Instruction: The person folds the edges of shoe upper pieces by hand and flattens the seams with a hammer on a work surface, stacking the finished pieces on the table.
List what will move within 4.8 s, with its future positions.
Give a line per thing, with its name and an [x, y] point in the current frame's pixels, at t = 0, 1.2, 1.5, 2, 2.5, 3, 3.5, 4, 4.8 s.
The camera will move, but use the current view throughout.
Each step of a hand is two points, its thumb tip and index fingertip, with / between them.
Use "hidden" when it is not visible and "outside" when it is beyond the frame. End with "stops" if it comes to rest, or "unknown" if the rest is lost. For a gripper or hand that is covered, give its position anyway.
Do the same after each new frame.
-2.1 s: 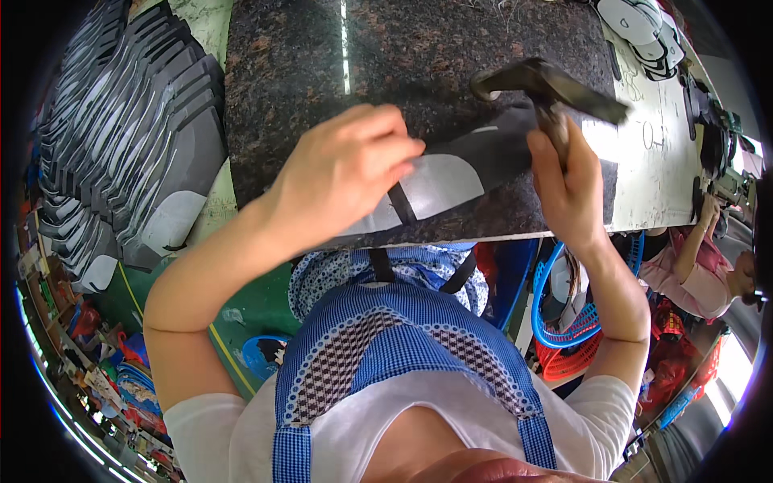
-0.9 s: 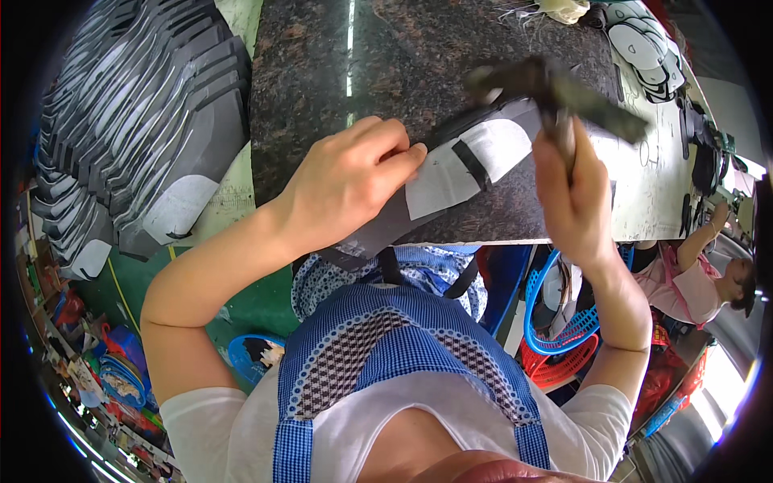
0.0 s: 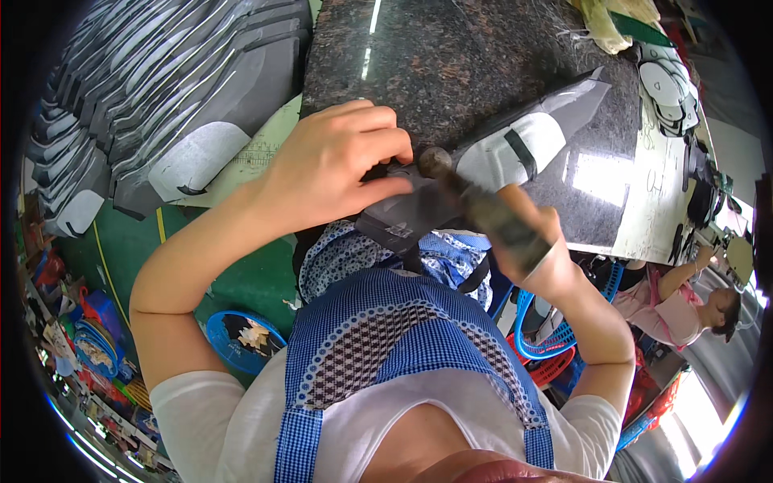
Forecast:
metal hammer with wooden handle: [498, 220] [634, 152] [638, 167] [637, 163] [631, 154] [622, 151] [407, 152] [558, 154] [594, 192]
gray shoe upper with black loop: [483, 163] [497, 159] outside hidden hidden hidden hidden hidden hidden
gray shoe upper with pale patch: [203, 157] [203, 157] [203, 157] [203, 157] [200, 160] [346, 292] [320, 250] [414, 226] [454, 184]
left hand: [398, 183]/[400, 158] [444, 174]/[453, 124] [591, 61]/[626, 5] [447, 153]/[508, 104] [225, 163]/[200, 163] [357, 303]/[405, 241] [293, 254]/[308, 195] [464, 224]/[459, 161] [521, 150]/[532, 135]
right hand: [484, 219]/[490, 201] [611, 156]/[593, 173] [624, 165]/[606, 173] [626, 165]/[608, 165] [618, 152]/[606, 161] [608, 151]/[600, 167] [384, 242]/[389, 185] [495, 204]/[523, 177] [582, 202]/[589, 199]

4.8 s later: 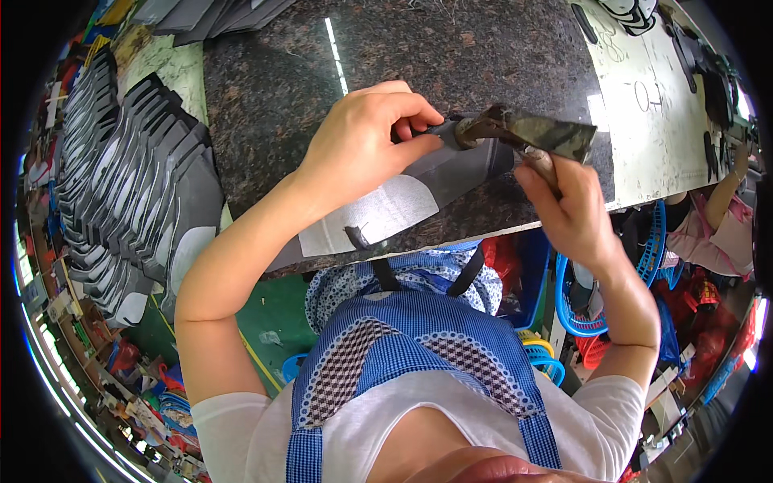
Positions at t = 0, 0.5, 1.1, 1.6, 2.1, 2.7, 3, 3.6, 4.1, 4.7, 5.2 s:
metal hammer with wooden handle: [534, 152] [534, 147] [524, 118] [493, 205] [500, 148] [522, 76] [506, 83] [436, 150] [412, 182] [399, 209] [460, 133]
gray shoe upper with pale patch: [368, 211] [369, 205] [370, 210] [372, 219] [373, 223] [399, 181] [405, 185] [387, 194] [370, 197] [365, 191] [379, 181]
left hand: [426, 147]/[433, 124] [413, 153]/[417, 130] [399, 180]/[409, 149] [378, 195]/[380, 175] [363, 203]/[359, 201] [378, 175]/[365, 173] [365, 199]/[369, 171] [332, 239]/[335, 212] [319, 244]/[302, 230] [322, 249]/[304, 243] [338, 231]/[319, 186]
right hand: [521, 172]/[532, 163] [519, 160]/[515, 141] [512, 147]/[519, 141] [485, 201]/[483, 188] [473, 179]/[482, 185] [485, 120]/[497, 121] [486, 116]/[487, 115] [422, 188]/[426, 180] [393, 221]/[405, 219] [389, 238]/[383, 223] [434, 165]/[447, 168]

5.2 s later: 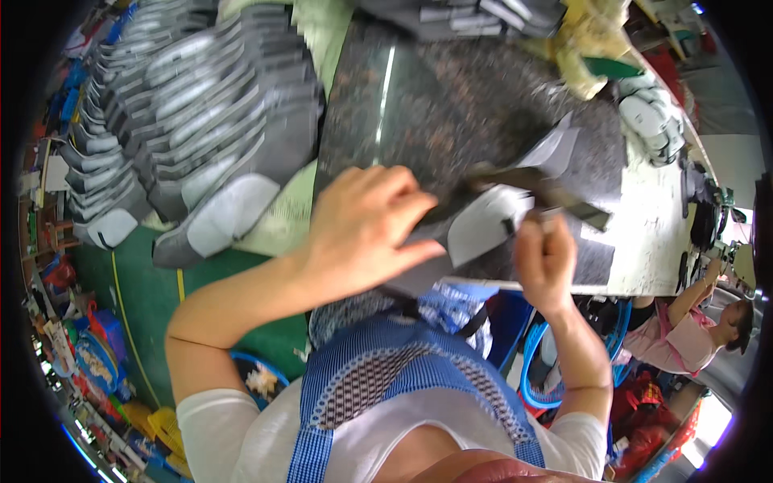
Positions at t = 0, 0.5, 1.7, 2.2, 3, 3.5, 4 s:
metal hammer with wooden handle: [546, 208] [615, 200] [586, 199] [556, 233] [561, 236] [525, 259] [576, 197]
gray shoe upper with pale patch: [486, 220] outside hidden hidden hidden hidden hidden
gray shoe upper with pale patch: [236, 208] [236, 208] [396, 266] [422, 248] [424, 241] [413, 258] [455, 235]
left hand: [422, 248]/[429, 203] outside [461, 240]/[461, 210] [481, 205]/[487, 190] [453, 222]/[480, 208] [431, 231]/[439, 214] [473, 197]/[479, 187]
right hand: [520, 224]/[525, 229] [604, 204]/[589, 214] [581, 213]/[564, 211] [543, 243]/[550, 237] [539, 250]/[542, 231] [513, 257]/[514, 257] [553, 215]/[557, 220]

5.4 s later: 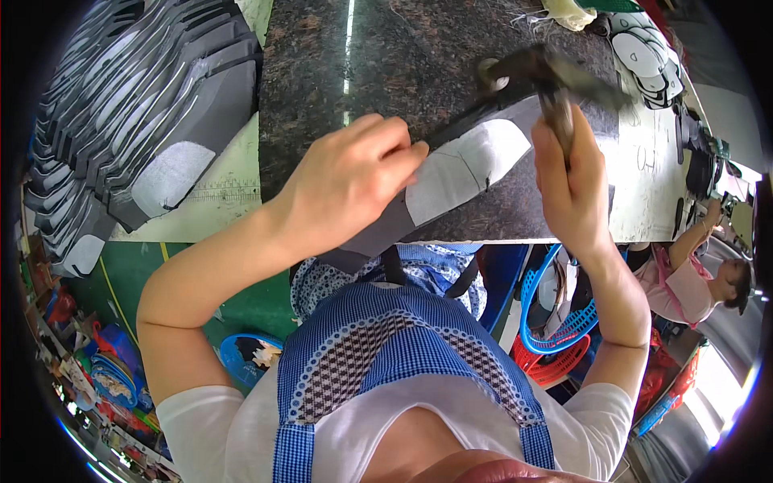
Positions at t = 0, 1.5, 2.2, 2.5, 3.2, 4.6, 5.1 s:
metal hammer with wooden handle: [553, 104] [441, 229] [625, 150] [608, 129] [616, 138] [518, 114] [575, 195]
gray shoe upper with pale patch: [459, 169] [422, 176] [498, 39] hidden hidden hidden hidden
gray shoe upper with pale patch: [175, 171] [175, 171] [175, 171] [176, 174] [177, 178] [333, 251] [422, 210]
left hand: [410, 175]/[424, 145] [336, 223]/[329, 210] [474, 74]/[538, 26] unknown
right hand: [529, 142]/[540, 137] [440, 238]/[431, 214] [610, 149]/[597, 161] [595, 134]/[577, 141] [597, 137]/[591, 147] [505, 173]/[495, 137] [560, 213]/[568, 205]

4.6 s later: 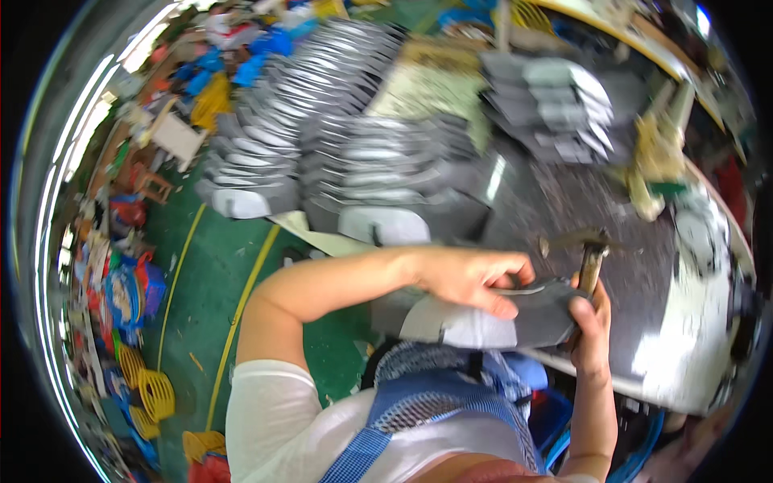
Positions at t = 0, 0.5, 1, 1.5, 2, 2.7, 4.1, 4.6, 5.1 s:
metal hammer with wooden handle: [591, 266] [621, 337] [630, 313] [632, 323] [604, 342] [601, 341] [604, 314] [605, 326] [624, 306]
gray shoe upper with pale patch: [465, 316] [506, 325] [510, 331] [518, 329] [507, 334] [509, 329] [553, 305] [555, 316] [545, 307]
left hand: [512, 320]/[528, 297] [570, 302]/[579, 292] [564, 305]/[576, 295] [554, 310]/[570, 301] [534, 318]/[545, 306] [537, 313]/[541, 299] [570, 288]/[566, 277] [567, 302]/[568, 293] [556, 285]/[562, 277]
right hand: [576, 296]/[576, 281] [607, 349]/[614, 345] [617, 321]/[628, 318] [614, 331]/[616, 324] [591, 345]/[594, 334] [585, 348]/[588, 341] [563, 313]/[588, 291] [563, 325]/[598, 301] [609, 324]/[616, 310]

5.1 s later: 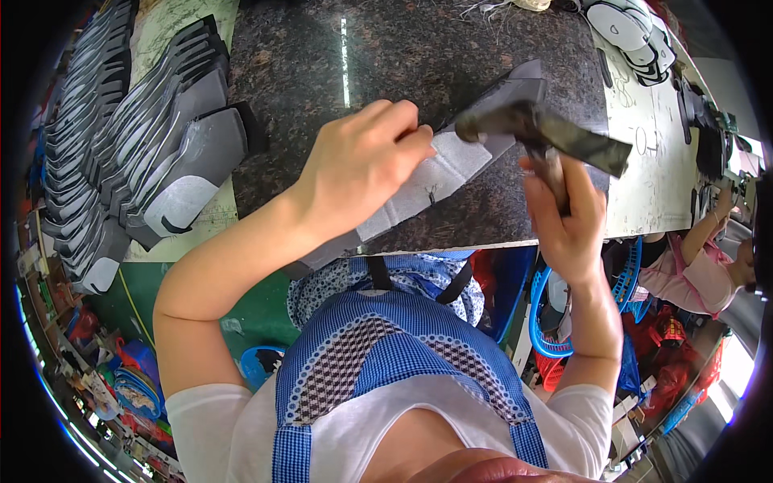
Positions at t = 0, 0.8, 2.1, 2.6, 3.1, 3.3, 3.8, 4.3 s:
metal hammer with wooden handle: [543, 151] [523, 121] [429, 222] [424, 234] [412, 230] [592, 106] [590, 121] [596, 117]
gray shoe upper with pale patch: [423, 181] [416, 189] [417, 169] [403, 178] [401, 171] [416, 167] hidden outside
left hand: [419, 151]/[422, 139] [384, 186]/[389, 173] [334, 200]/[340, 176] [323, 219]/[310, 200] [326, 227]/[314, 216] [367, 205]/[357, 148] unknown
right hand: [528, 183]/[532, 159] [512, 142]/[509, 145] [435, 222]/[437, 208] [412, 232]/[413, 222] [419, 233]/[403, 210] [565, 112]/[553, 141] [572, 123]/[560, 136] [577, 120]/[566, 130]

